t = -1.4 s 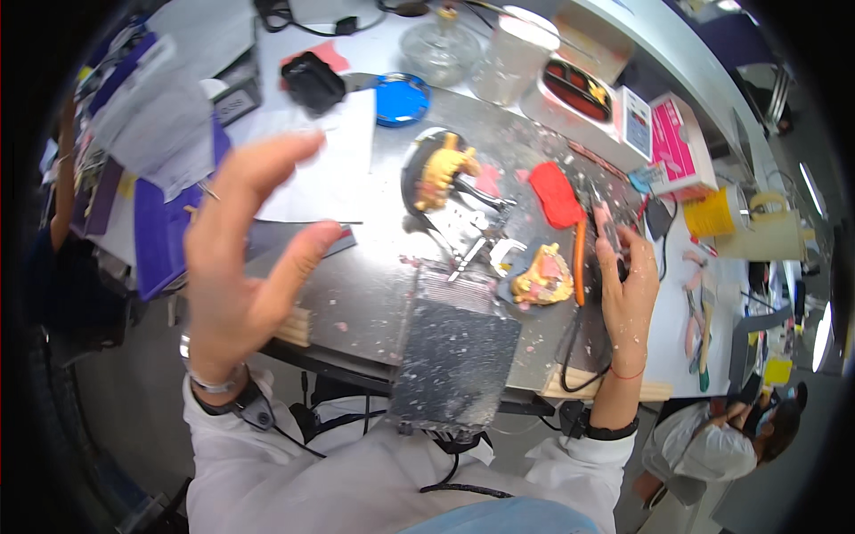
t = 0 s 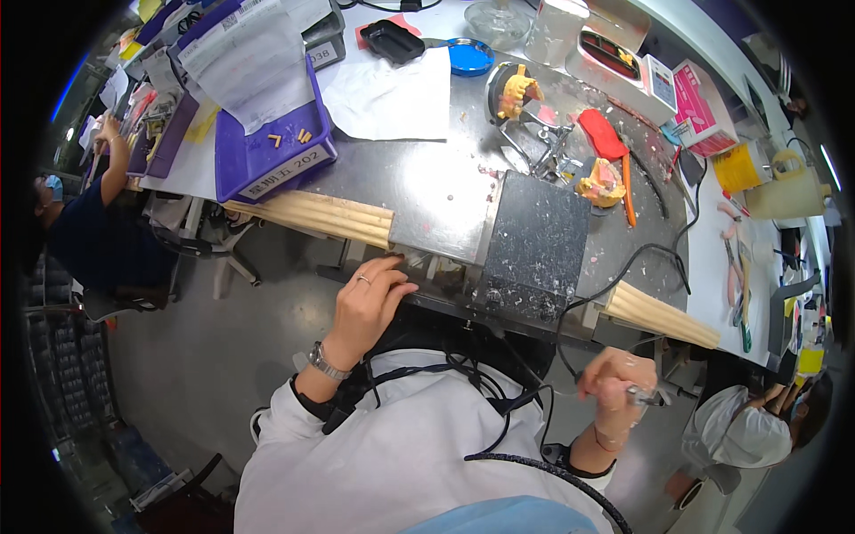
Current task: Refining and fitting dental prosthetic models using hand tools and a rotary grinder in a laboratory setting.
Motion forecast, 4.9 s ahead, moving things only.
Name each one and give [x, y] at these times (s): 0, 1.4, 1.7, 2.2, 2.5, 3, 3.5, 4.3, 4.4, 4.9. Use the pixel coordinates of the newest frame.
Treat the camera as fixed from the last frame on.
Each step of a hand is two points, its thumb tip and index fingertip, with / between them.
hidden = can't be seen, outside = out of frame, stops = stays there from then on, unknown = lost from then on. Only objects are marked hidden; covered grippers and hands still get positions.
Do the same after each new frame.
rotary grinder handpiece with pink grip: [639, 395] [523, 371] [514, 379] [516, 392] [516, 395] [519, 392] [546, 411] [514, 389] stops
small artificial tooth: hidden [492, 360] [497, 378] [500, 394] [501, 395] [504, 391] [491, 382] [498, 386] stops
left hand: [413, 289]/[402, 281] [482, 362]/[491, 352] [486, 373]/[496, 364] [483, 387]/[501, 376] [484, 390]/[502, 379] [493, 390]/[502, 375] [482, 387]/[492, 375] [489, 385]/[496, 373] stops
right hand: [596, 384]/[597, 393] [463, 375]/[517, 364] [464, 380]/[512, 370] [467, 394]/[509, 375] [474, 391]/[508, 373] [476, 395]/[510, 375] [487, 391]/[491, 371] [475, 378]/[510, 369] [468, 388]/[508, 369] [474, 377]/[510, 372]

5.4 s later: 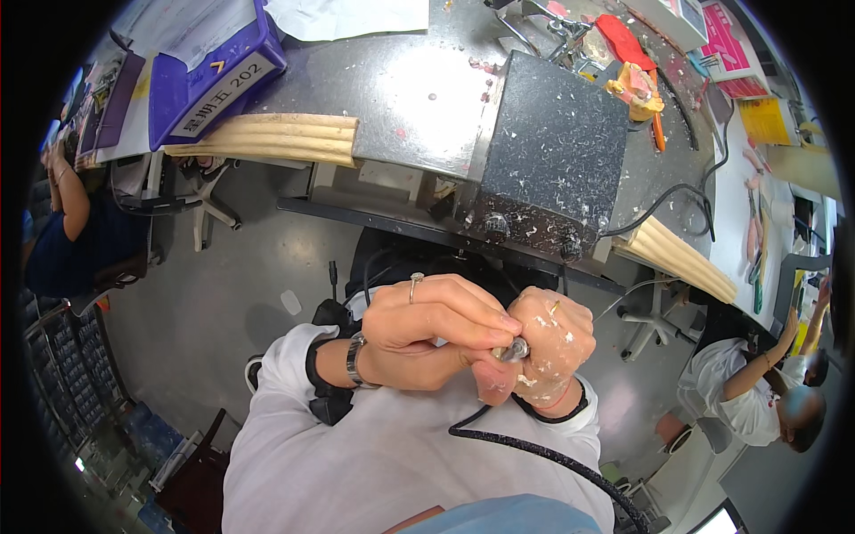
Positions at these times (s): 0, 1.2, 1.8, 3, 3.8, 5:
rotary grinder handpiece with pink grip: [517, 348] [542, 382] [542, 332] [536, 347] [545, 354] [539, 334]
small artificial tooth: [498, 352] [493, 322] [505, 334] hidden [504, 353] [514, 337]
left hand: [497, 349]/[500, 337] [484, 326]/[501, 314] [492, 331]/[497, 319] [487, 351]/[490, 338] [492, 360]/[491, 345] [497, 338]/[517, 321]
right hand: [458, 346]/[508, 317] [492, 324]/[502, 318] [463, 347]/[530, 325] [481, 352]/[525, 336] [479, 362]/[525, 341] [470, 344]/[532, 321]

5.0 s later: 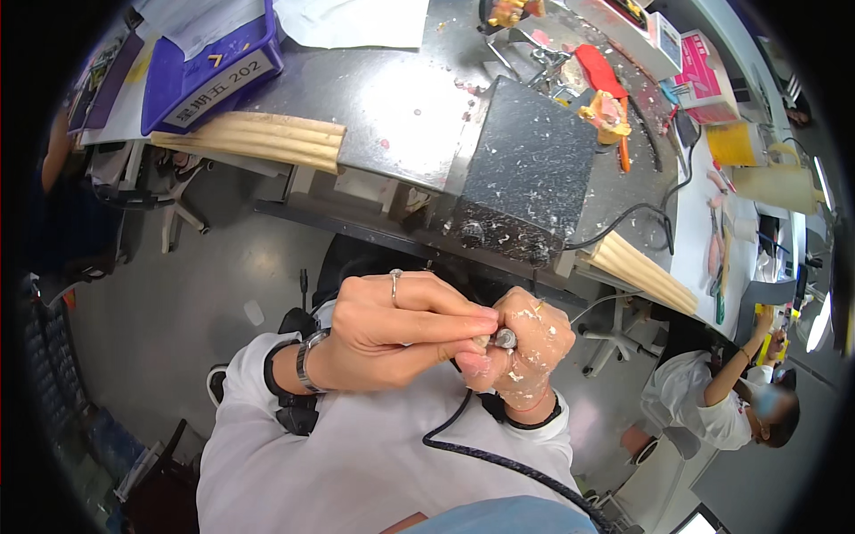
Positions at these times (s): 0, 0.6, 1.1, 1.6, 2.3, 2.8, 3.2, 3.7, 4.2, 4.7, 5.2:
rotary grinder handpiece with pink grip: [505, 339] [505, 350] [503, 354] [497, 359] [504, 360] [506, 363] [509, 367] [506, 363] [601, 317] [638, 128] [642, 121]
small artificial tooth: [482, 340] [481, 351] [479, 354] [479, 360] [486, 365] [488, 365] [488, 367] [488, 364] [455, 326] [481, 208] [573, 200]
left hand: [465, 343]/[485, 324] [460, 348]/[483, 333] [465, 355]/[481, 340] [470, 364]/[478, 349] [474, 372]/[483, 354] [476, 367]/[483, 353] [478, 367]/[492, 351] [484, 372]/[488, 352] [460, 337]/[469, 318] [464, 183]/[506, 189] [532, 173]/[597, 175]
right hand: [439, 347]/[497, 328] [451, 342]/[494, 329] [445, 346]/[492, 331] [447, 348]/[479, 327] [456, 362]/[483, 338] [457, 359]/[485, 341] [458, 359]/[490, 341] [455, 355]/[488, 340] [590, 305]/[588, 298] [632, 92]/[645, 80] [590, 217]/[594, 178]

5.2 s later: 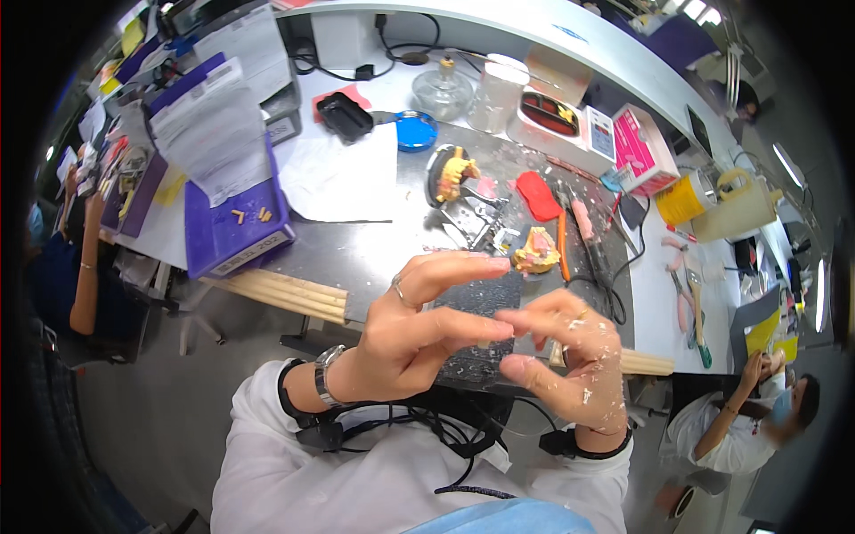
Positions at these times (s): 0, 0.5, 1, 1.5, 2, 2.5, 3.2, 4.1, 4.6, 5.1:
rotary grinder handpiece with pink grip: [585, 230] [585, 230] [585, 230] [585, 230] [585, 230] [585, 230] [585, 230] [586, 223] [595, 383] [514, 428]
small artificial tooth: [498, 337] [549, 318] [528, 275] [530, 276] [534, 276] [533, 276] [580, 301] [475, 411] [482, 416] [503, 437]
left hand: [466, 328]/[500, 327] [479, 314]/[503, 266] [448, 219]/[461, 142] [441, 197]/[451, 134] [441, 204]/[450, 139] [444, 207]/[447, 141] [442, 216]/[429, 134] [467, 412]/[476, 402] [480, 421]/[477, 404] [478, 430]/[496, 423]
right hand: [508, 349]/[507, 323] [531, 329]/[539, 305] [528, 283]/[533, 265] [527, 286]/[538, 270] [530, 281]/[538, 272] [530, 280]/[537, 272] [558, 311]/[565, 295] [583, 223]/[597, 214] [561, 393]/[573, 355] [469, 449]/[494, 414]

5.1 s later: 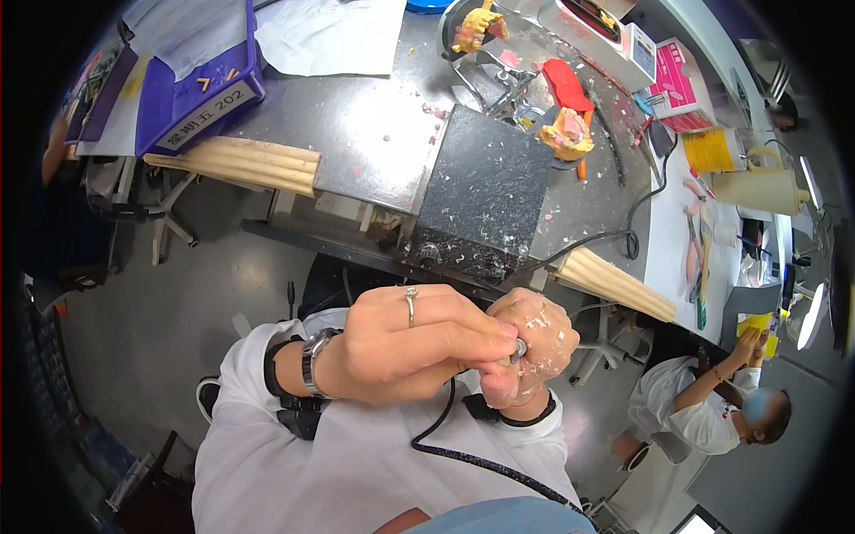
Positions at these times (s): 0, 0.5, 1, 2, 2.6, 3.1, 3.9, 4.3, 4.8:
rotary grinder handpiece with pink grip: [517, 348] [517, 358] [519, 354] [566, 332] [607, 130] stops
small artificial tooth: [508, 359] [504, 365] [507, 364] [478, 340] [501, 257] [529, 206] [551, 164] stops
left hand: [474, 346]/[504, 340] [485, 361]/[499, 347] [489, 364]/[502, 347] [480, 351]/[485, 331] [497, 245]/[521, 245] [521, 256]/[580, 241] [459, 75]/[484, 10] [451, 69]/[473, 5] [445, 62]/[471, 2]
right hand: [463, 372]/[493, 326] [448, 377]/[491, 334] [468, 365]/[494, 331] [544, 311]/[548, 314] [618, 126]/[621, 114] [531, 292]/[535, 258] [551, 179]/[559, 152] [553, 182]/[560, 155] [552, 181]/[565, 163]

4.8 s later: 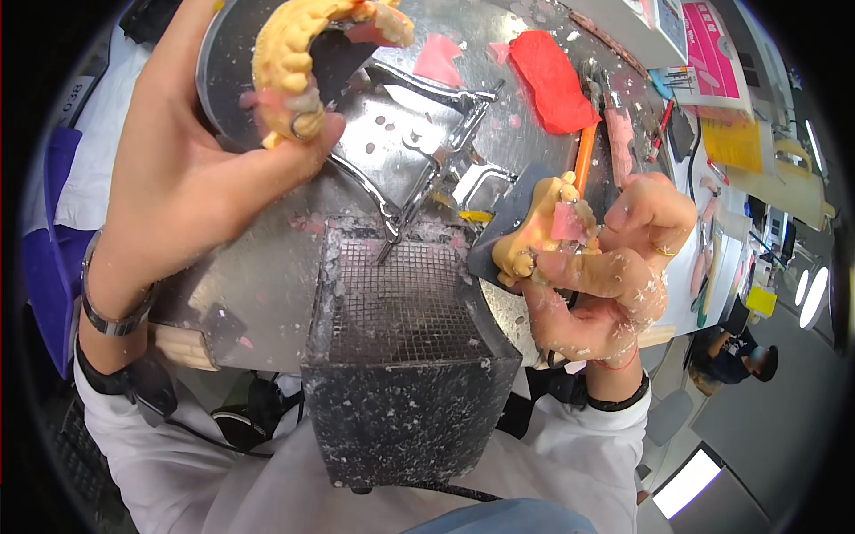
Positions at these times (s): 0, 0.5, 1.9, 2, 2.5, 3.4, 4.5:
small artificial tooth: [533, 268] [537, 266] [533, 259] [532, 257] [508, 83] hidden hidden
metal articulator with yellow dental casts: [417, 154] [418, 158] [403, 149] [403, 144] [408, 156] [400, 136] [414, 151]
left hand: [314, 116]/outside [321, 120]/outside [329, 121]/outside [330, 122]/outside [341, 126]/outside [334, 121]/outside [347, 138]/outside
right hand: [534, 279]/[556, 273] [531, 266]/[555, 270] [545, 270]/[554, 264] [546, 269]/[553, 263] [529, 90]/[525, 74] [727, 101]/[690, 120] unknown

